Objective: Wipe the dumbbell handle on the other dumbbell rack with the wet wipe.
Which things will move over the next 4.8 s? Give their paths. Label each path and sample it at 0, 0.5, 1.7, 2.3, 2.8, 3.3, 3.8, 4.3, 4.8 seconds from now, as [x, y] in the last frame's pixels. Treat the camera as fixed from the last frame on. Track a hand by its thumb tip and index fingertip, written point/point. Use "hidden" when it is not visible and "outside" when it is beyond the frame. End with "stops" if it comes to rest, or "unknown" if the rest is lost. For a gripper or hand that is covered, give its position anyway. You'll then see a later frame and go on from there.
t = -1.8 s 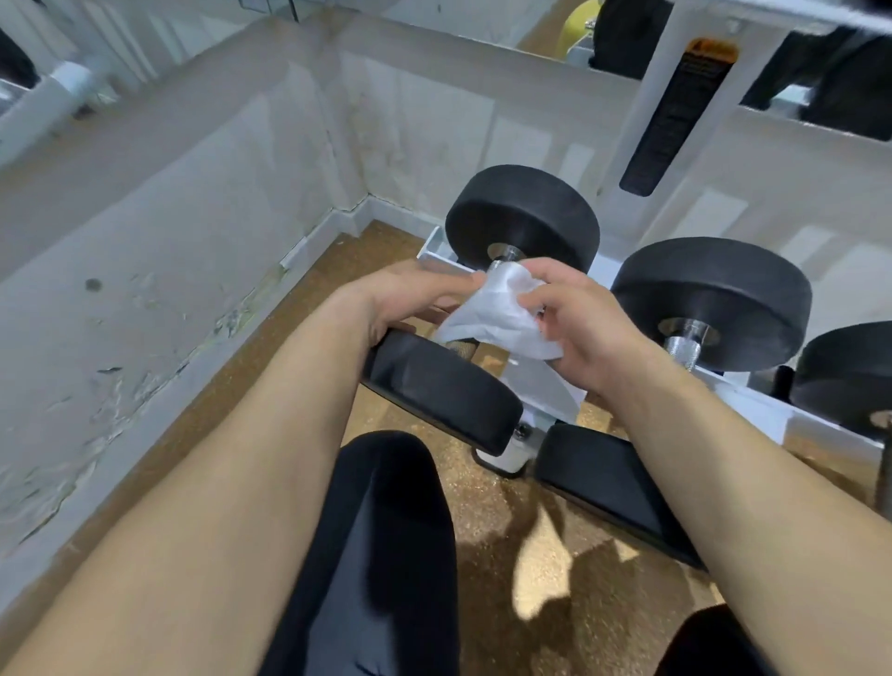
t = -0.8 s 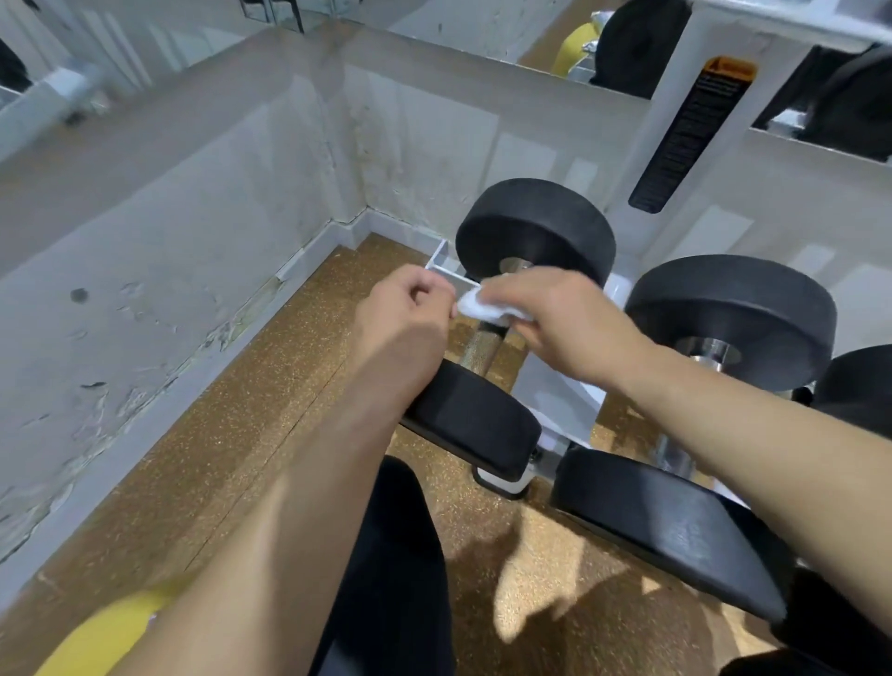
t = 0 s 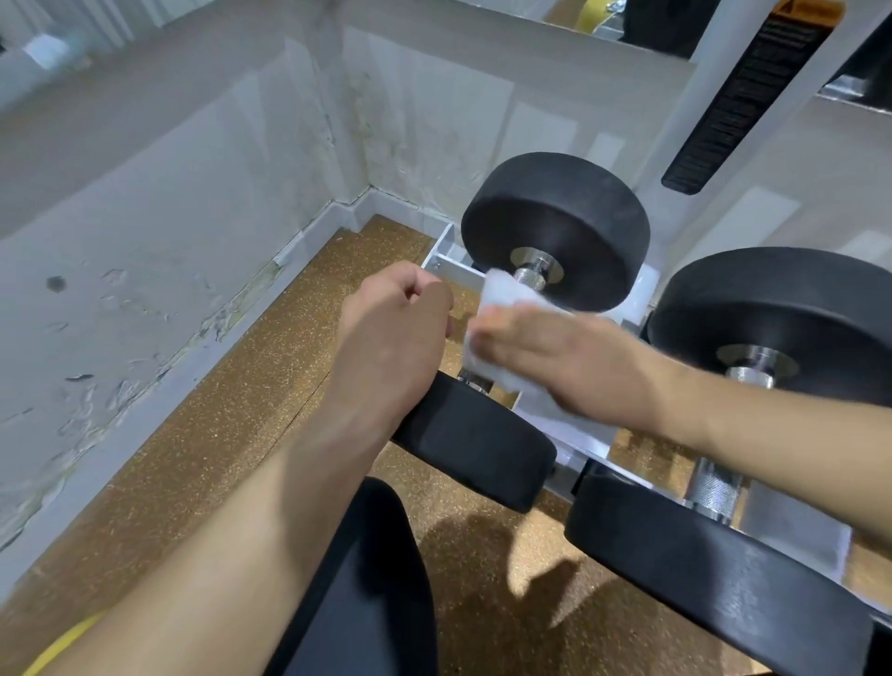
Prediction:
white wet wipe: [502, 321] [498, 332] [500, 313] [495, 342] [493, 337] [499, 320] [506, 304] [513, 287] [479, 326]
right hand: [534, 347]/[481, 337] [544, 365]/[476, 326] [530, 311]/[501, 298] [534, 377]/[489, 361] [509, 313]/[487, 322] [474, 379]/[459, 370] [480, 362]/[468, 350] [548, 286]/[521, 265] [475, 363]/[454, 364]

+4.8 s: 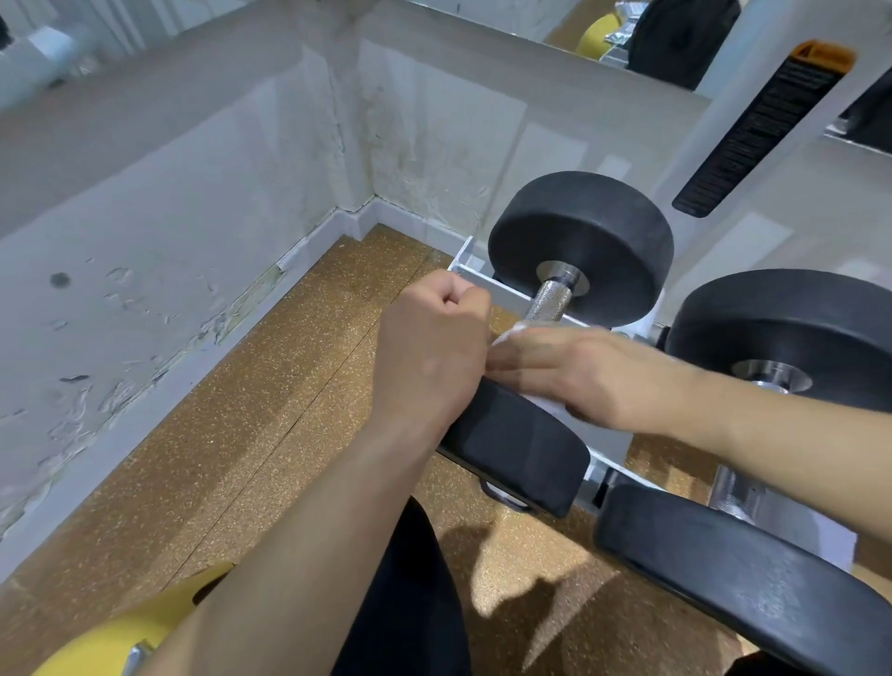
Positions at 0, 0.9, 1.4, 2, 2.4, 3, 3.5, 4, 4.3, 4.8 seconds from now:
white wet wipe: [513, 334] [534, 348] [542, 321] [603, 355] [580, 301] hidden hidden [549, 333] [543, 346] [536, 362]
left hand: [473, 299]/[483, 318] [480, 301]/[501, 323] [494, 304]/[510, 329] [555, 284]/[541, 305] [563, 259]/[565, 247] [538, 309]/[576, 319] [560, 310]/[570, 311] [549, 322]/[556, 339] [522, 366]/[521, 394] [494, 356]/[517, 400]
right hand: [511, 370]/[484, 372] [544, 392]/[506, 373] [611, 339]/[541, 303] [602, 349]/[568, 320] [648, 333]/[633, 308] [697, 325]/[684, 312] [688, 249]/[658, 190] [676, 267]/[645, 196] stops

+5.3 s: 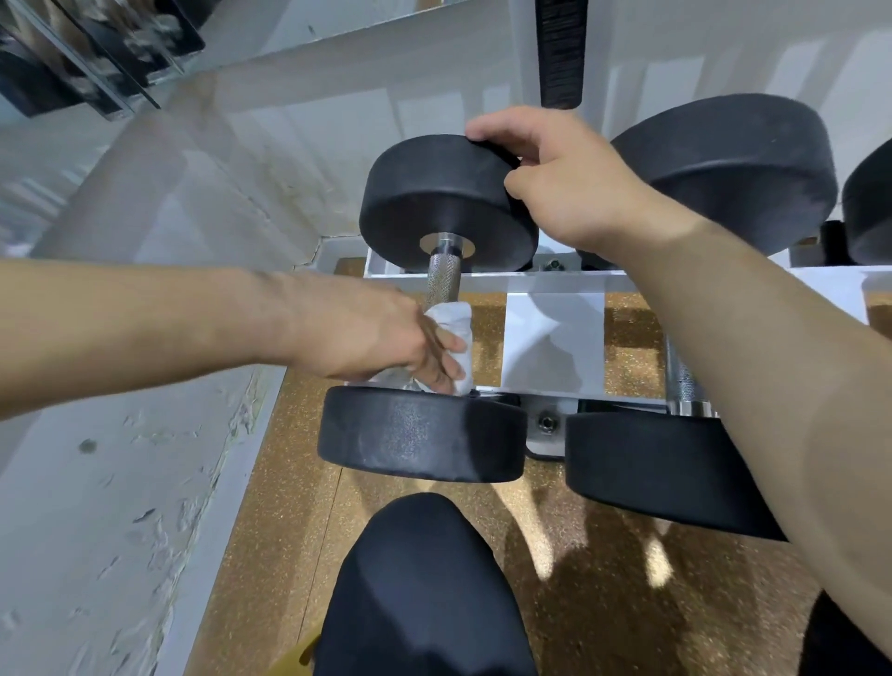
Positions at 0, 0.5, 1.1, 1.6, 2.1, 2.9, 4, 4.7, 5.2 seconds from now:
white wet wipe: [445, 346] [422, 332] [456, 310] [403, 349] [441, 349] [436, 296] [470, 244] [482, 304] [474, 343]
left hand: [383, 348]/[452, 378] [441, 308]/[455, 329] [390, 321]/[461, 335] [394, 336]/[422, 325] [426, 334]/[450, 334] [424, 282]/[446, 281] [395, 264]/[406, 252] [345, 272]/[368, 284] [337, 273]/[363, 288]
right hand: [527, 186]/[465, 137] [530, 187]/[468, 140] [523, 186]/[461, 140] [521, 187]/[462, 136] [521, 187]/[465, 137] [545, 197]/[467, 138] [518, 195]/[501, 213] [478, 287]/[472, 299] [448, 312]/[434, 327]

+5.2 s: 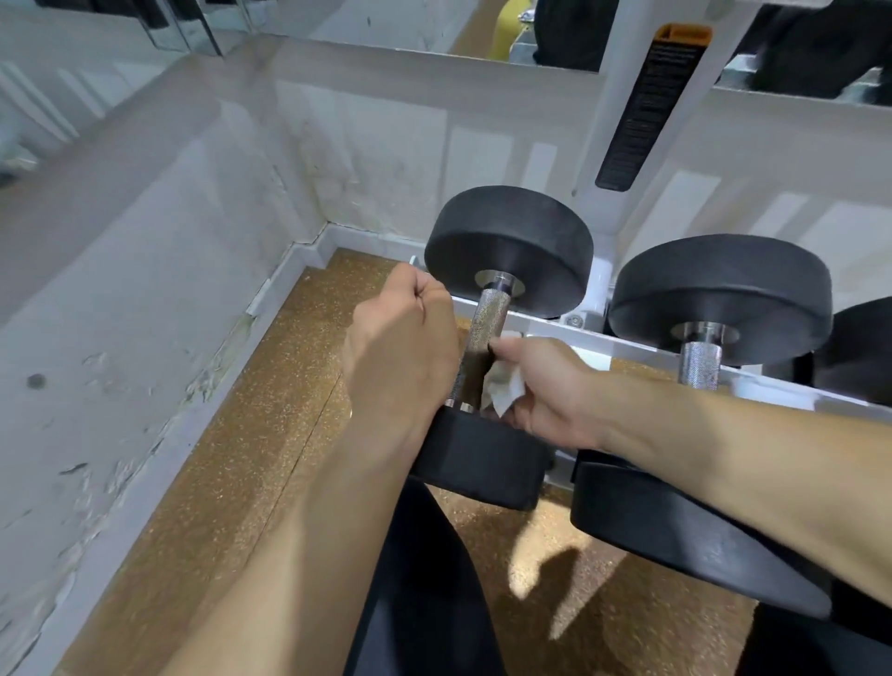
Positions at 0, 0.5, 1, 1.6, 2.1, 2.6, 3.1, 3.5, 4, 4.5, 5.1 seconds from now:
white wet wipe: [503, 376] [513, 374] [530, 377] [478, 360] [464, 353] [465, 356] [470, 321] [467, 369] [481, 314] [539, 382] [507, 333]
right hand: [489, 343]/[466, 352] [497, 338]/[465, 350] [516, 349]/[497, 374] [504, 373]/[460, 356] [456, 361]/[476, 344] [477, 366]/[476, 348] [510, 350]/[483, 327] [492, 353]/[468, 342] [535, 336]/[499, 306] [551, 365]/[539, 363] [507, 342]/[468, 331]

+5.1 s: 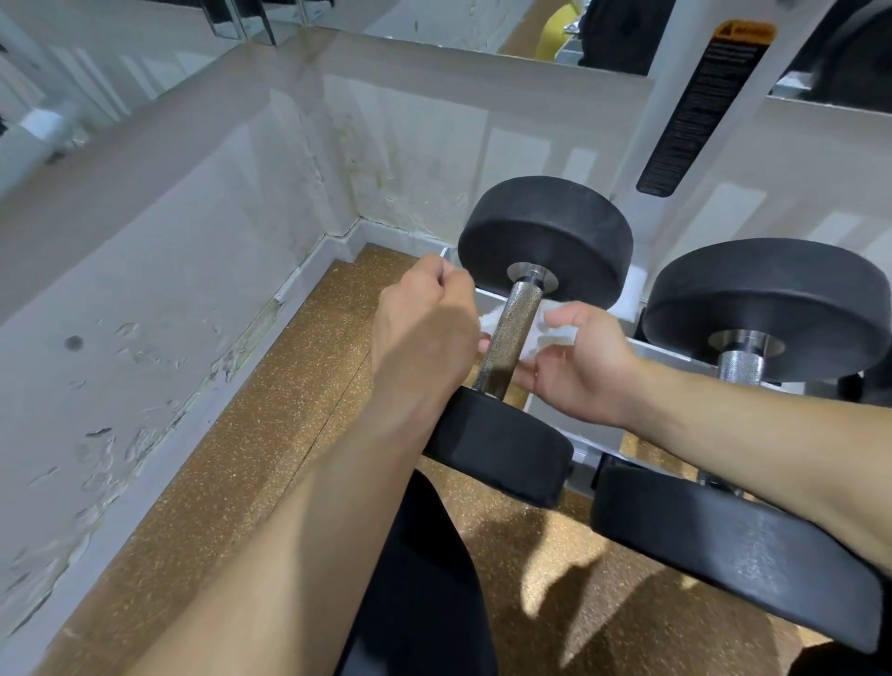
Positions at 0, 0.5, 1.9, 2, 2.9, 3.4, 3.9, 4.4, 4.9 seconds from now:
white wet wipe: [537, 328] [550, 315] [524, 360] [542, 331] [538, 372] [571, 323] [586, 274] [560, 278] [533, 336]
left hand: [454, 273]/[472, 296] [453, 271]/[475, 296] [455, 272]/[474, 299] [456, 271]/[474, 299] [471, 283]/[484, 299] [543, 321]/[536, 326] [582, 355]/[555, 364] [537, 304]/[522, 295] [458, 294]/[440, 252]
right hand: [537, 336]/[497, 323] [560, 335]/[528, 308] [528, 404]/[508, 383] [543, 369]/[516, 330] [554, 394]/[562, 404] [615, 340]/[594, 349] [608, 251]/[579, 241] [586, 248]/[564, 198] [605, 352]/[600, 319]

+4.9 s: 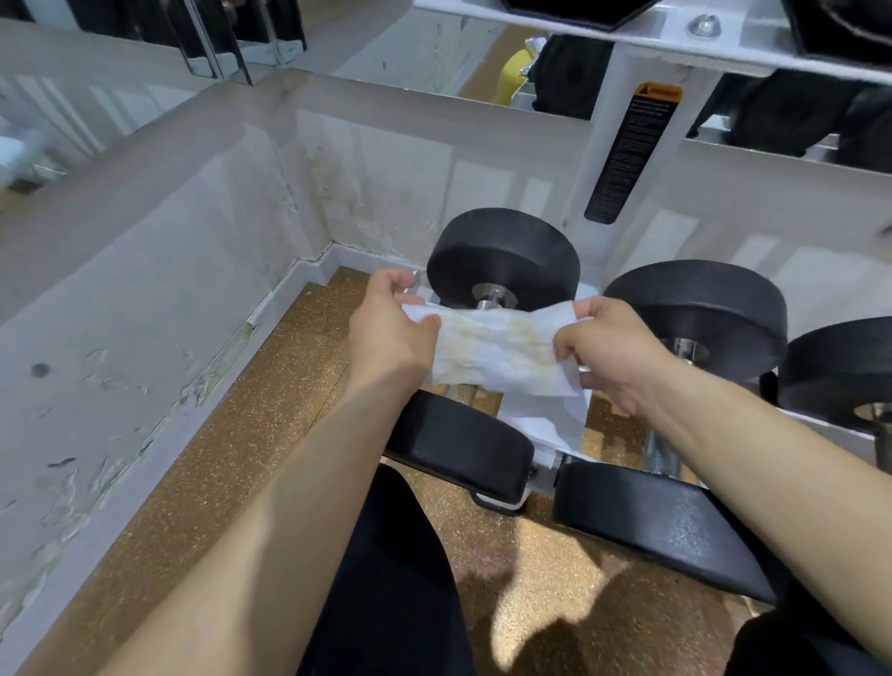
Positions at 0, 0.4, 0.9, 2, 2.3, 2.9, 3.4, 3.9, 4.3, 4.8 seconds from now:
white wet wipe: [495, 348] [460, 358] [462, 346] [463, 377] [560, 373] [694, 385] [688, 407] [708, 405] [670, 392] [636, 436]
left hand: [427, 312]/[410, 275] [411, 308]/[409, 281] [409, 300]/[410, 289] [412, 300]/[418, 296] [473, 294]/[483, 309] [657, 382]/[662, 355] [617, 393]/[617, 365] [702, 386]/[711, 363] [616, 386]/[626, 372] [624, 391]/[632, 379]
right hand: [558, 361]/[553, 331] [504, 353]/[517, 362] [433, 308]/[442, 316] [441, 365]/[451, 391] [572, 366]/[545, 359] [767, 397]/[750, 382] [792, 418]/[760, 406] [698, 385]/[695, 367] [710, 409]/[661, 387] [670, 468]/[630, 456]

